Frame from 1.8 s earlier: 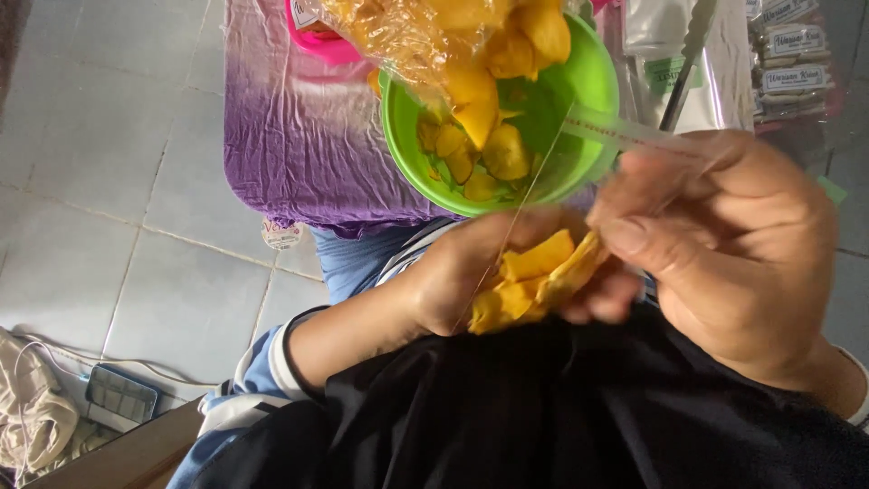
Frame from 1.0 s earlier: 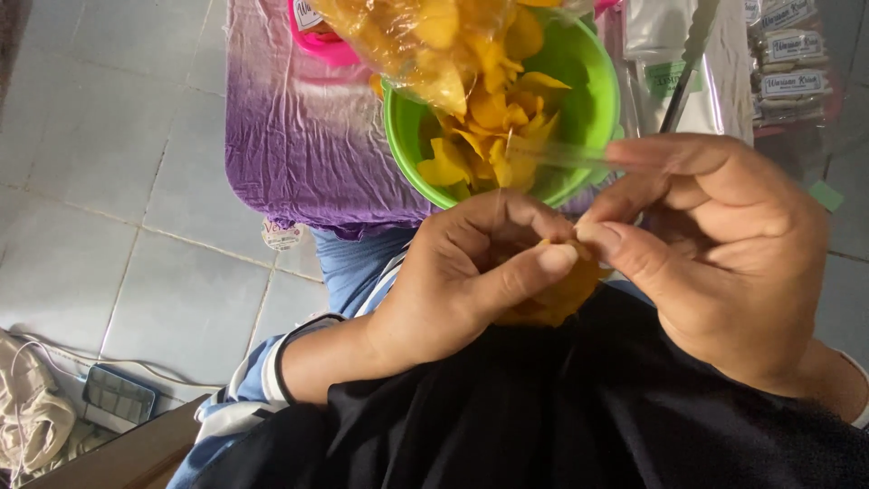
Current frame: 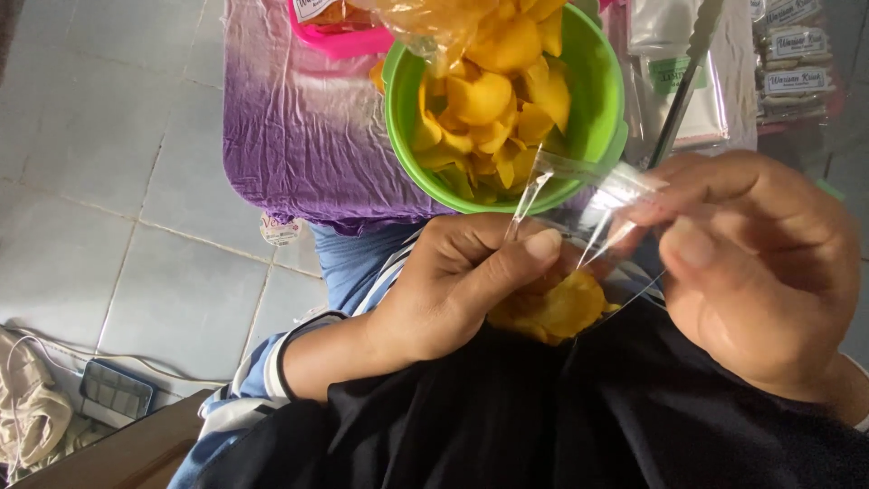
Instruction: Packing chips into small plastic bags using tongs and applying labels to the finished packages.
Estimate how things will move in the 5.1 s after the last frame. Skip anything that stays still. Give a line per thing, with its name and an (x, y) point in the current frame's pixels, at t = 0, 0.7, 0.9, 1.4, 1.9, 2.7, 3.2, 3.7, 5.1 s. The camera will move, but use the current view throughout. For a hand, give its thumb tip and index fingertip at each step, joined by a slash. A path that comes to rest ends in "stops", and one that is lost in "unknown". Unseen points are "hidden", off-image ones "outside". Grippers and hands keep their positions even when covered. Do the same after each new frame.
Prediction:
small clear plastic bag of chips: (570, 272) (578, 266) (574, 271) (623, 346) (618, 343) (542, 286) (527, 273) (536, 276) (545, 295)
metal tongs with mint green tips: (686, 82) (686, 82) (686, 82) (668, 86) (671, 97) (687, 43) (669, 105) outside hidden
left hand: (540, 246)/(557, 286) (566, 281)/(583, 274) (569, 288)/(582, 281) (564, 355)/(586, 344) (560, 355)/(576, 347) (521, 311)/(539, 297) (512, 291)/(526, 284) (519, 297)/(521, 296) (528, 323)/(530, 322)
right hand: (679, 240)/(658, 220) (647, 239)/(649, 219) (637, 255)/(637, 239) (627, 148)/(675, 103) (654, 169)/(699, 115) (748, 111)/(766, 34) (746, 159)/(777, 99) (728, 35)/outside unknown

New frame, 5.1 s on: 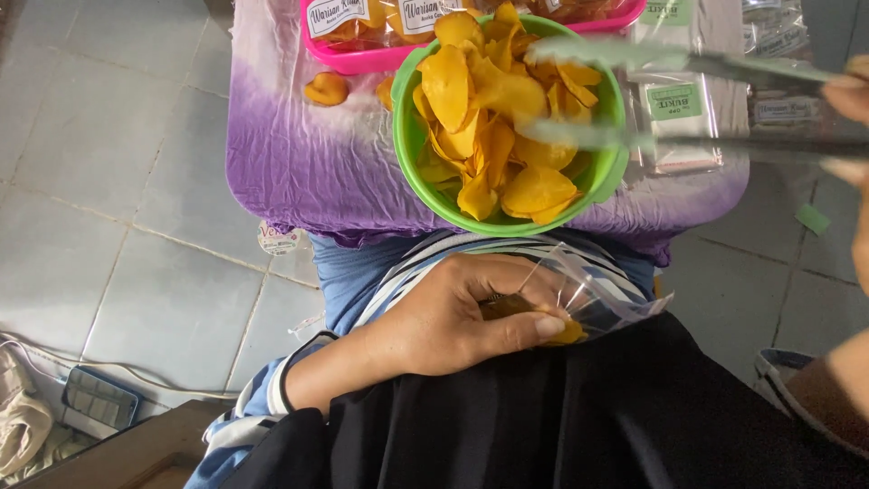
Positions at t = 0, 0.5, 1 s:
small clear plastic bag of chips: (570, 306) (597, 359) (554, 343)
metal tongs with mint green tips: hidden (521, 81) (356, 86)
left hand: (552, 332)/(554, 331) (554, 372)/(561, 365) (520, 356)/(526, 345)

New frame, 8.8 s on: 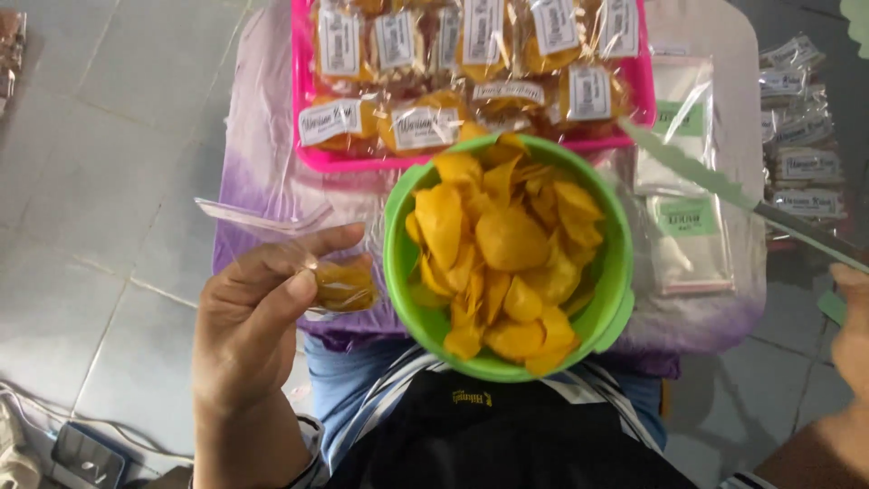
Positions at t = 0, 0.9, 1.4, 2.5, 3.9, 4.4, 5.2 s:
small clear plastic bag of chips: (319, 269) (334, 132) (329, 273) (312, 234) (328, 208) (333, 216) (371, 218)
metal tongs with mint green tips: (767, 204) (738, 125) (676, 145) (819, 145) (513, 114) (519, 125) (519, 125)
left hand: (308, 289)/(319, 268) (280, 122)/(335, 87) (303, 262)/(320, 253) (276, 241)/(316, 187) (319, 227)/(320, 158) (322, 233)/(331, 167) (357, 240)/(366, 182)
right hand: (850, 296)/(842, 273) (751, 225)/(774, 165) (696, 254)/(674, 207) (800, 250)/(811, 205) (528, 199)/(577, 123) (676, 127)/(680, 123) (621, 78)/(629, 57)

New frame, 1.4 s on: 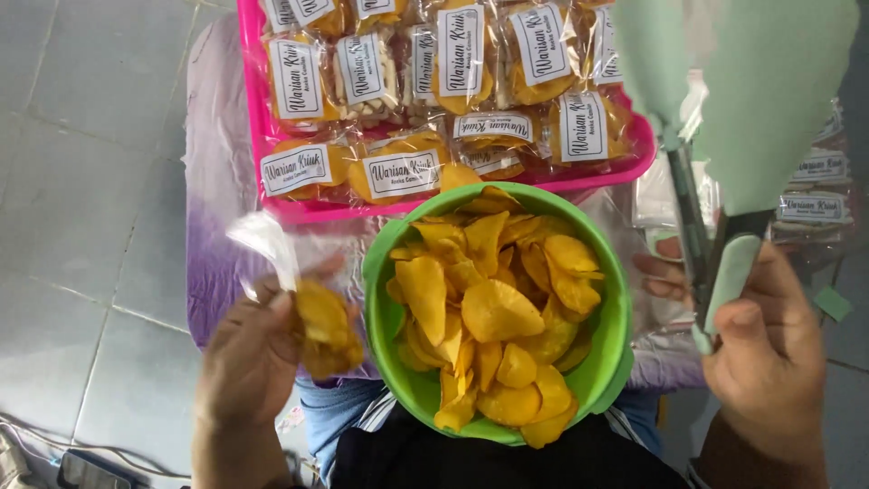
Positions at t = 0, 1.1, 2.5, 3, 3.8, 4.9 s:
small clear plastic bag of chips: (312, 312) (280, 300) (296, 273) (304, 279) (348, 284) (359, 289)
metal tongs with mint green tips: (720, 183) outside (517, 146) (522, 156) stops
left hand: (282, 302)/(300, 292) (235, 319)/(282, 241) (285, 301)/(283, 211) (291, 304)/(298, 217) (331, 316)/(340, 240) (367, 338)/(358, 248)
right hand: (731, 303)/(705, 235) (849, 285)/(866, 229) (535, 228)/(596, 148) (713, 138)/(717, 128) (644, 57)/(655, 30) (673, 31)/(668, 22)

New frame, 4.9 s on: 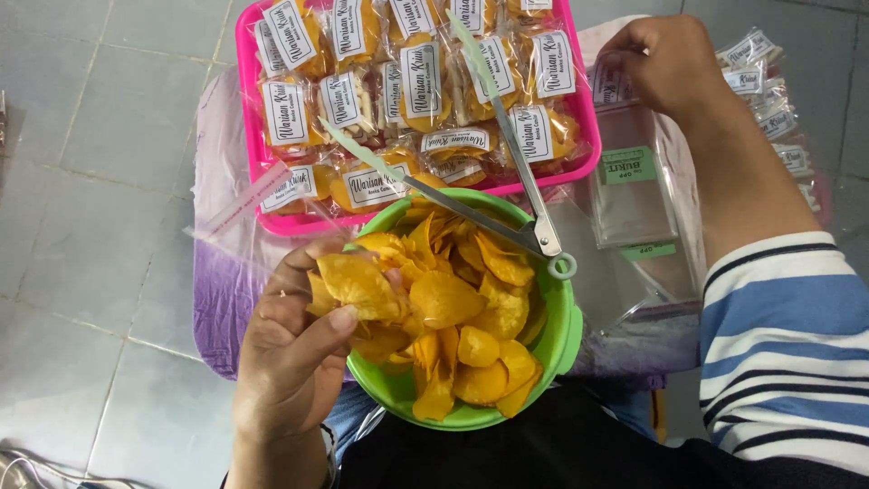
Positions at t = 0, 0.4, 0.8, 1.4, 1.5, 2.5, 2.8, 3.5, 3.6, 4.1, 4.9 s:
small clear plastic bag of chips: (339, 278) (369, 299) (397, 325) (444, 382) (442, 392) (451, 483) outside (499, 422) (497, 426) (487, 377) (482, 407)
white Warisan Kriuk paper label: (611, 84) (646, 40) (690, 44) (664, 270) (648, 330) (498, 469) outside (517, 412) (528, 387) (536, 377) (491, 410)
left hand: (346, 319)/(339, 246) (377, 344)/(363, 261) (393, 381)/(386, 284) (430, 429)/(415, 338) (433, 442)/(413, 337) outside/(446, 377) outside/(449, 383) (468, 470)/(483, 330) (443, 488)/(477, 333) (433, 432)/(401, 301) (441, 435)/(417, 305)
right hand: (611, 63)/(607, 56) (672, 20)/(669, 12) (711, 55)/(723, 36) (682, 248)/(669, 208) (676, 289)/(645, 223) (567, 455)/(489, 421) (511, 478)/(479, 444) (572, 397)/(613, 396) (584, 381)/(555, 336) (617, 360)/(606, 330) (679, 439)/(591, 426)

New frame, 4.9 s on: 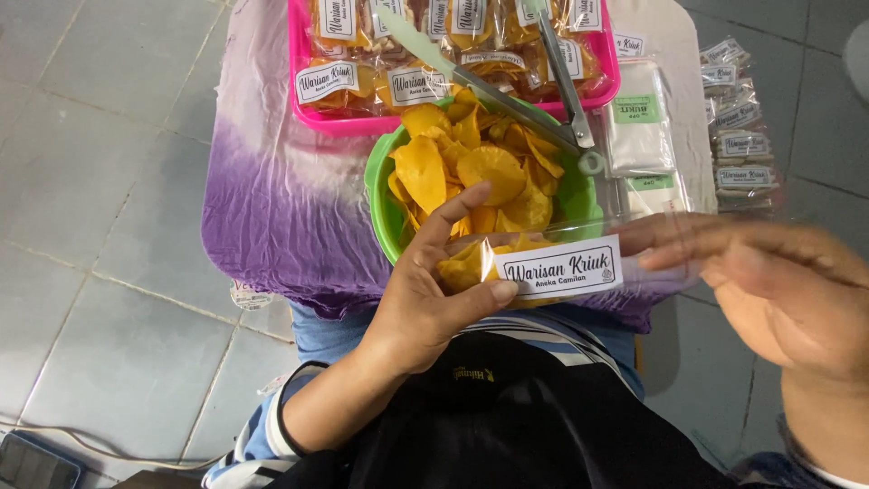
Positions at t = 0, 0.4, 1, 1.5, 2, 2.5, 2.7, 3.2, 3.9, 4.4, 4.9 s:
small clear plastic bag of chips: (550, 268) (557, 273) (555, 273) (555, 276) (550, 279) (549, 276) (569, 294) (550, 292) (566, 299) (557, 304) (568, 301)
white Warisan Kriuk paper label: (558, 269) (547, 280) (536, 278) (535, 286) (519, 288) (531, 282) (559, 311) (542, 325) hidden hidden hidden
left hand: (507, 298)/(488, 189) (517, 299)/(494, 189) (519, 293)/(492, 187) (522, 296)/(488, 184) (525, 293)/(487, 180) (518, 285)/(493, 184) (524, 307)/(525, 214) (530, 291)/(537, 281) (511, 307)/(573, 269) (535, 286)/(557, 278) (556, 281)/(568, 263)
right hand: (730, 260)/(651, 269) (774, 293)/(624, 288) (765, 300)/(628, 301) (744, 312)/(601, 298) (722, 326)/(608, 318) (669, 308)/(662, 295) (682, 269)/(700, 257) (711, 240)/(760, 192) (618, 294)/(629, 239) (592, 310)/(596, 235) (602, 284)/(593, 262)

